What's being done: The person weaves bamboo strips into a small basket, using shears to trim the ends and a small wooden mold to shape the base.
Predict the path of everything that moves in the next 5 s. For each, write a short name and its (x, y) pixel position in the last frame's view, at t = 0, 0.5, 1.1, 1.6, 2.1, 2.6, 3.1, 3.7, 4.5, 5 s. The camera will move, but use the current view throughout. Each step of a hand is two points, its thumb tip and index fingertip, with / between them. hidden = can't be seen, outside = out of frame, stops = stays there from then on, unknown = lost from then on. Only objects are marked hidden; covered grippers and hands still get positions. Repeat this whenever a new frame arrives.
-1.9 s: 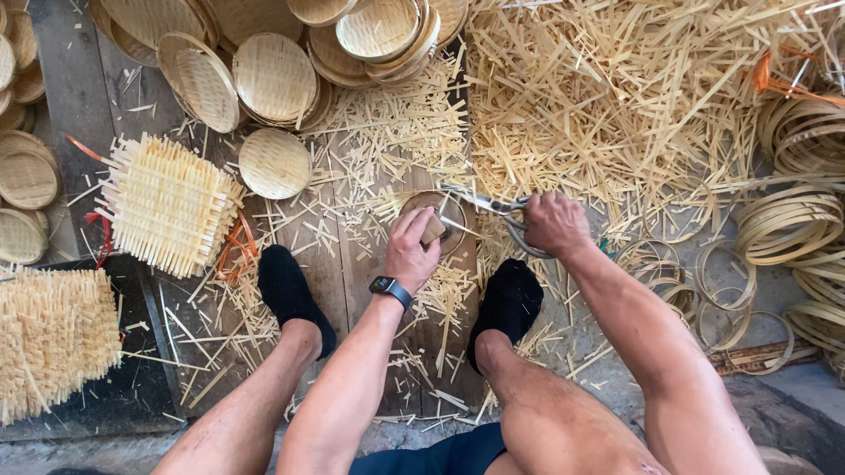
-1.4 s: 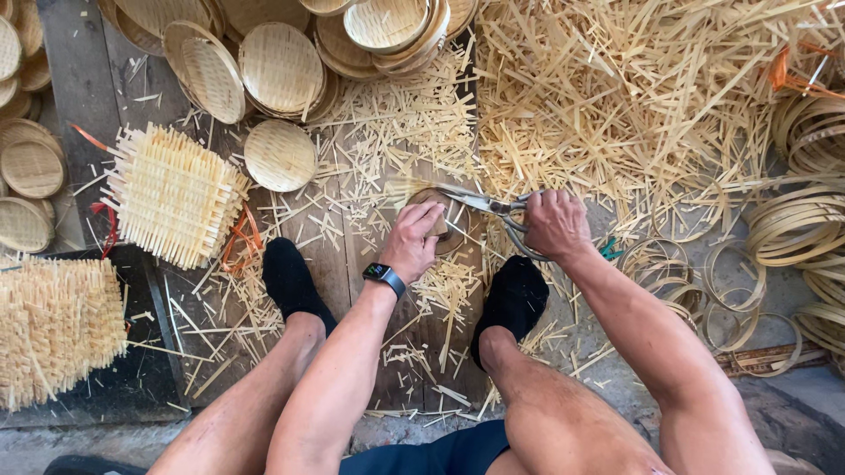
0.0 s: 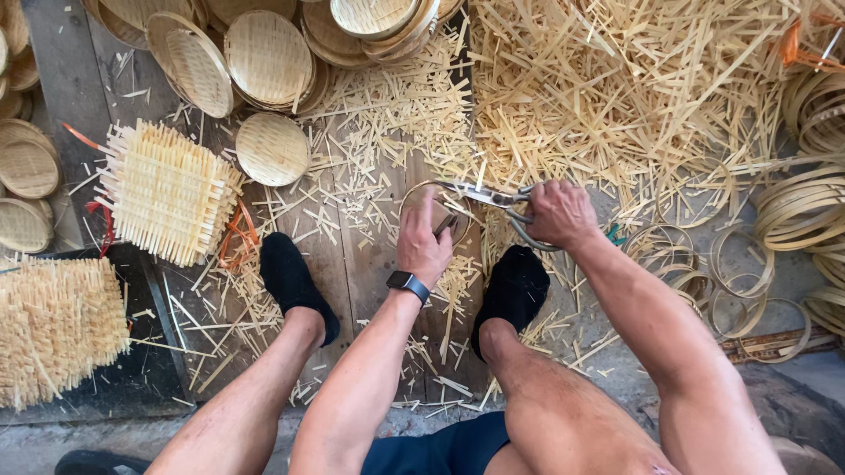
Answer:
metal shears: (504, 202) (517, 192) (557, 183) stops
round wooden mold with handle: (441, 219) (443, 219) (451, 234) (455, 224) (456, 234) (462, 237) (487, 247) (442, 231) (425, 220) hidden
small round bamboo basket: (436, 215) (439, 218) (451, 233) (454, 229) (445, 223) (433, 225) (405, 223) outside stops
woven bamboo mat: (169, 193) (169, 193) (169, 193) (169, 193) (169, 193) (169, 193) (169, 193) (169, 193) (161, 184) (391, 221)
left hand: (448, 230)/(435, 191) (457, 234)/(449, 200) (435, 219)/(428, 209) (419, 218)/(422, 219) (429, 243)/(428, 231) (411, 207)/(417, 226) (376, 212)/(372, 201) (416, 210)/(423, 215) (180, 216)/(175, 212) (384, 262)/(392, 249)
right hand: (521, 214)/(543, 199) (531, 210)/(552, 206) (480, 219)/(481, 218) (484, 232)/(483, 235) (480, 233)/(483, 246) (477, 244)/(472, 239) (504, 248)/(490, 255) (483, 223)/(452, 223) (473, 228)/(464, 234) (483, 211)/(461, 216)

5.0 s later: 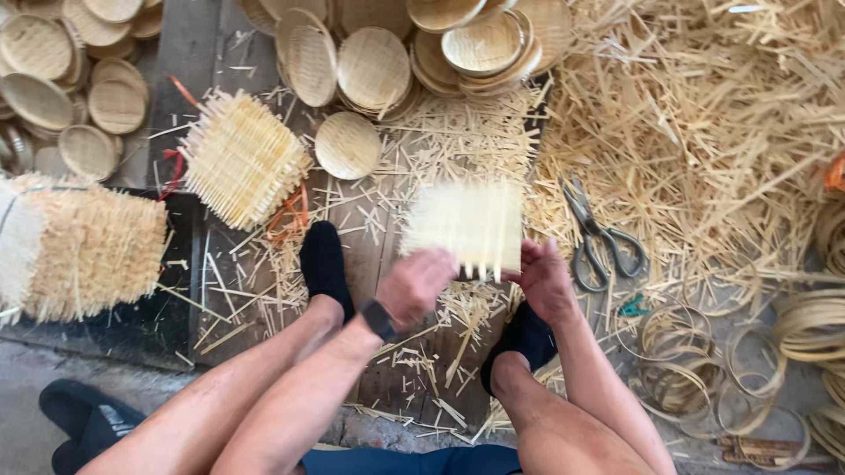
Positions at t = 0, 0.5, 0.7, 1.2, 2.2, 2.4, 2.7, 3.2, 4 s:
woven bamboo mat: (463, 230) (469, 248) (474, 245) stops
thin bamboo ring: hidden hidden hidden (684, 334) (564, 206) (516, 339) (517, 333) (488, 229) (489, 245)
left hand: (439, 266)/(449, 256) (437, 251)/(433, 239) (438, 250)/(434, 236) (400, 211)/(381, 198) (539, 248)/(544, 241) (490, 210)/(505, 226) (468, 177)/(476, 261) (431, 169)/(454, 189) (466, 203)/(456, 222)
right hand: (536, 246)/(512, 246) (502, 258)/(505, 257) (506, 257)/(509, 253) (698, 331)/(709, 339) (560, 274)/(572, 259) (535, 290)/(534, 270) (508, 276)/(491, 258) (565, 197)/(529, 211) (522, 209)/(526, 234)

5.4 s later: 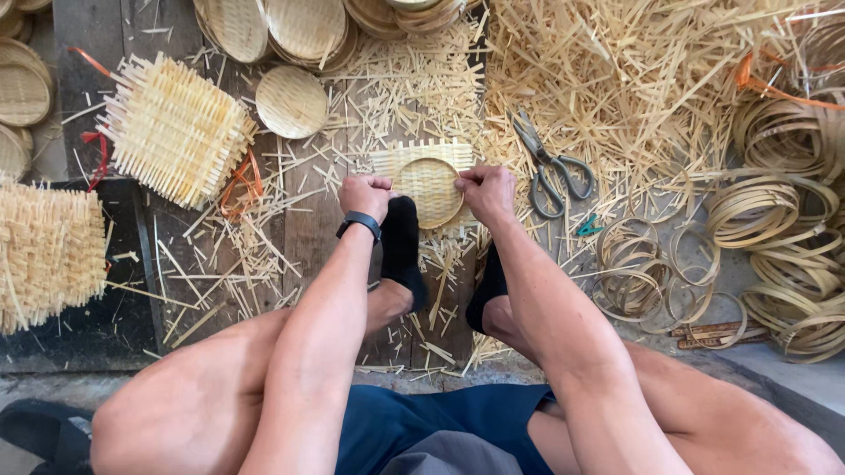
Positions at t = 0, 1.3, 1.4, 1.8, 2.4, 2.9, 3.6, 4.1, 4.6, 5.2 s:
metal shears: (547, 164) (547, 164) (547, 164) (547, 164) (547, 164) (547, 164) (551, 212) (497, 202) (507, 191) (503, 184)
round wooden mold with handle: hidden hidden hidden hidden hidden (433, 138) (441, 164) (440, 177) (445, 183) (446, 182)
woven bamboo mat: (424, 185) (438, 160) (438, 151) (433, 155) (435, 193) (535, 170) (536, 109) (515, 121) (514, 132) (529, 122)
left hand: (394, 194)/(388, 185) (431, 148)/(429, 152) (430, 148)/(425, 154) (426, 152)/(421, 160) (397, 150)/(391, 162) (436, 179)/(435, 175) (445, 190)/(442, 151) (451, 195)/(441, 160) (446, 203)/(449, 167) (457, 199)/(446, 165)
right hand: (459, 183)/(463, 175) (429, 218)/(430, 236) (449, 191)/(455, 199) (448, 172)/(455, 181) (654, 104)/(658, 118) (576, 204)/(581, 202) (537, 234)/(552, 235) (506, 216)/(524, 207) (522, 203)/(538, 193) (511, 199)/(533, 189)

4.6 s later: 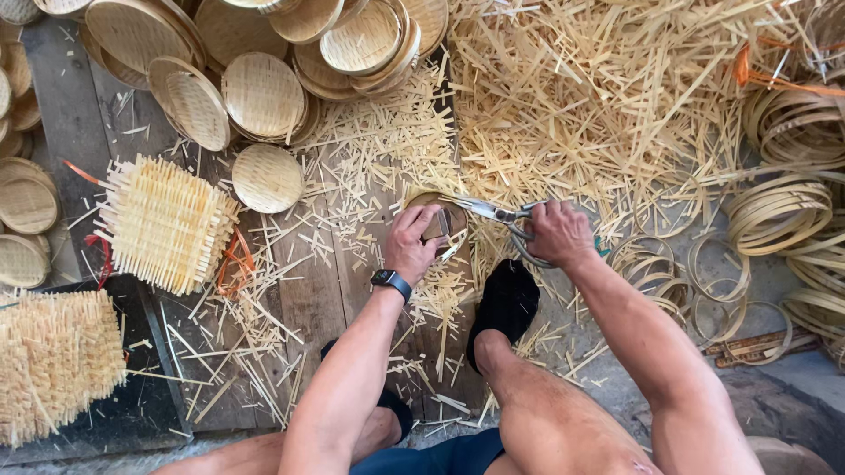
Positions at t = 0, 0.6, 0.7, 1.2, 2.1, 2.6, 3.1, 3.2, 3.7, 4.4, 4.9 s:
metal shears: (507, 218) (500, 212) (501, 214) (508, 212) (496, 213) (492, 214) (494, 215) (506, 211) (540, 188) stops
round wooden mold with handle: (437, 223) (440, 221) (438, 223) (439, 218) (432, 219) (432, 223) (436, 222) (437, 222) (447, 237) (439, 244) (438, 240)
woven bamboo mat: (434, 224) (434, 220) (434, 221) (435, 217) (427, 220) (428, 224) (431, 225) (432, 227) (441, 240) (435, 246) (429, 240)
left hand: (443, 242)/(438, 207) (453, 236)/(434, 205) (446, 239)/(435, 207) (443, 243)/(447, 204) (439, 238)/(445, 211) (426, 242)/(446, 211) (435, 243)/(455, 220) (441, 245)/(450, 214) (427, 214)/(422, 209) (415, 258)/(419, 254) (414, 251)/(411, 240)
right hand: (525, 227)/(542, 212) (511, 226)/(535, 210) (522, 222)/(540, 212) (524, 220)/(545, 206) (509, 228)/(536, 207) (500, 228)/(527, 206) (512, 227)/(535, 219) (520, 222)/(541, 226) (474, 224)/(474, 224) (469, 246)/(472, 253) (463, 243)/(466, 248)

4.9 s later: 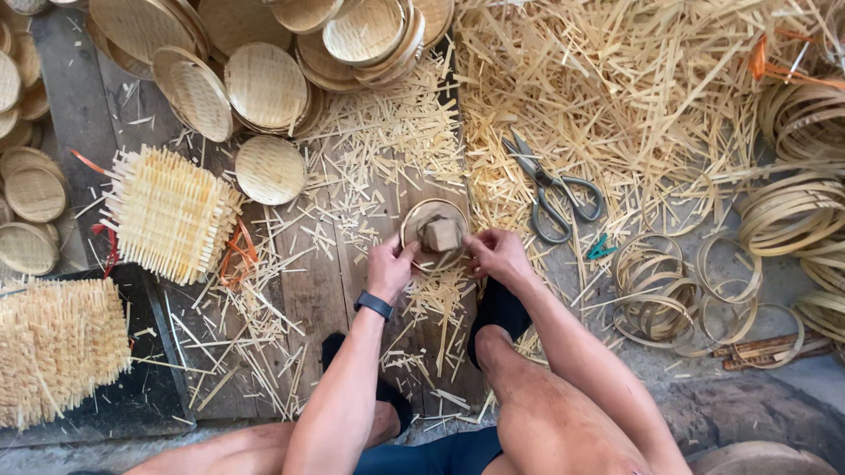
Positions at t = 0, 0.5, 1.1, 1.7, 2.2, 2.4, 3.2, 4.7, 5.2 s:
round wooden mold with handle: (440, 234) (441, 237) (438, 248) (412, 227) (407, 230) (407, 230) hidden hidden hidden
woven bamboo mat: (433, 234) (417, 222) outside outside outside hidden hidden hidden hidden
woven bamboo mat: (172, 214) (172, 214) (172, 214) (170, 202) (94, 188) (311, 171) (420, 224) (404, 220) (404, 220)
thin bamboo ring: hidden hidden hidden hidden hidden hidden hidden (544, 222) (449, 319)
left hand: (417, 244)/(414, 233) (401, 199)/(407, 211) (374, 173)/(385, 204) (221, 230)/(183, 220) (121, 214)/(117, 215) (320, 242)/(322, 235) (391, 234)/(387, 223) (467, 223)/(488, 216) (394, 226)/(426, 266)
right hand: (466, 237)/(470, 242) (456, 242)/(451, 244) (470, 236)/(449, 236) (449, 227)/(446, 236) (458, 222)/(452, 232) (477, 213)/(459, 218) (446, 227)/(459, 215) (589, 268)/(572, 261) (432, 287)/(410, 272)

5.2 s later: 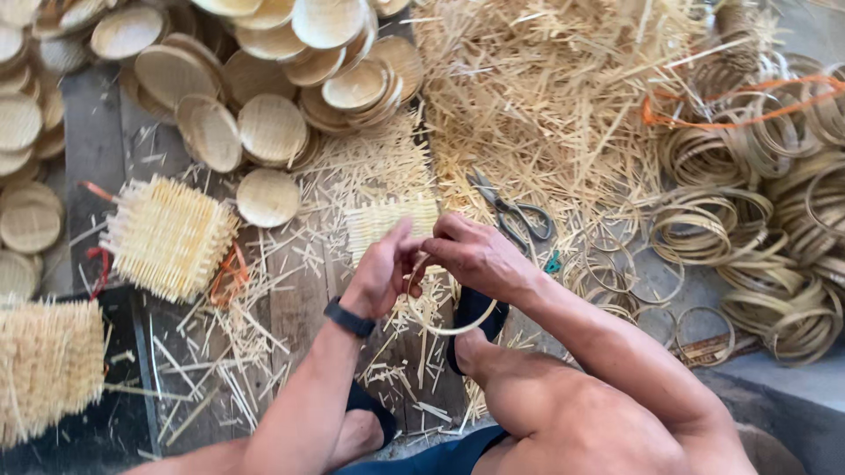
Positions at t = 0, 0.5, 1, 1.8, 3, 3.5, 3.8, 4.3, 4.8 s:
woven bamboo mat: (389, 231) (389, 231) (389, 231) (389, 231) (389, 231) (401, 238) (407, 237) (402, 235) (400, 222)
thin bamboo ring: (452, 288) (448, 280) (428, 252) (404, 249) (405, 244) (404, 248) (408, 244) (405, 243) (400, 227)
left hand: (401, 218)/(427, 250) (388, 207)/(408, 246) (388, 202)/(392, 220) (374, 232)/(368, 229) (377, 246)/(369, 243) (388, 228)/(381, 220) (403, 209)/(404, 213) (404, 208)/(399, 221) (400, 217)/(393, 202)
right hand: (437, 259)/(421, 244) (423, 243)/(417, 227) (440, 192)/(443, 227) (430, 229)/(435, 226) (428, 236)/(433, 230) (432, 228)/(438, 237) (405, 270)/(404, 284) (420, 216)/(430, 225) (498, 177)/(516, 180)

